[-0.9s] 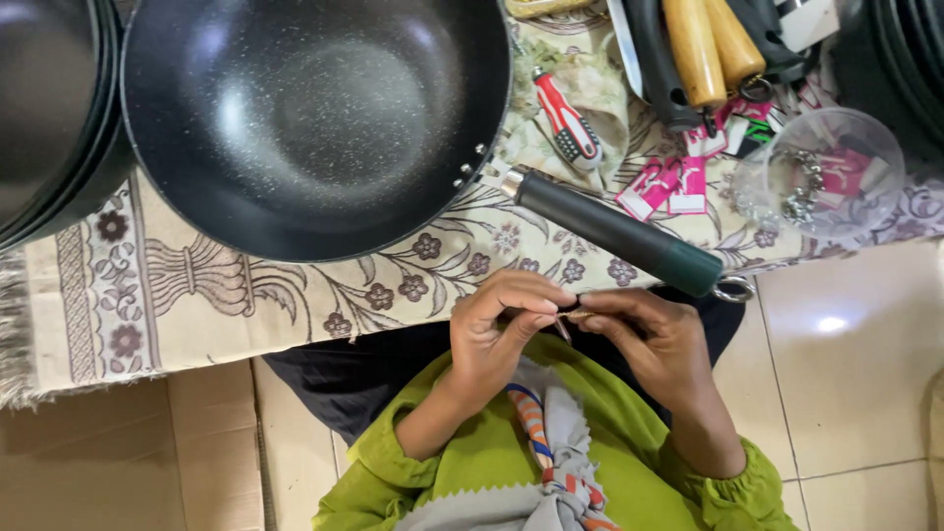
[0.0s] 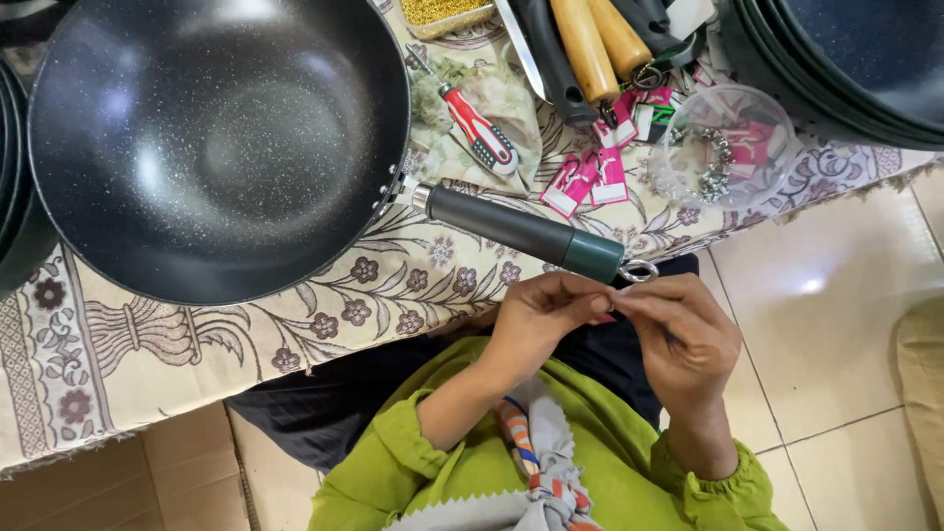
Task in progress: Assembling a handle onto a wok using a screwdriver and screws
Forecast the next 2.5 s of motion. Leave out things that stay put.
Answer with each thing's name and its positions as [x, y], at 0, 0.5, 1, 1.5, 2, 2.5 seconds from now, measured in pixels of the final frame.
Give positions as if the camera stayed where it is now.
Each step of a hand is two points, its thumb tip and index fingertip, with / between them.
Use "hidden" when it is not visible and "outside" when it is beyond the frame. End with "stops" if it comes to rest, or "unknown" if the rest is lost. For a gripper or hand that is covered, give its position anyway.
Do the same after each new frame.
small pink tag with pin: [602, 314] [618, 298] [605, 291] [615, 290] [636, 295] hidden
left hand: [611, 302]/[611, 289] [624, 277]/[621, 280] [607, 274]/[610, 270] [606, 266]/[610, 257] [626, 274]/[620, 251] [618, 270]/[633, 260]
right hand: [616, 292]/[615, 300] [628, 278]/[642, 280] [620, 274]/[639, 265] [619, 268]/[653, 254] [653, 269]/[682, 256] [610, 287]/[625, 265]

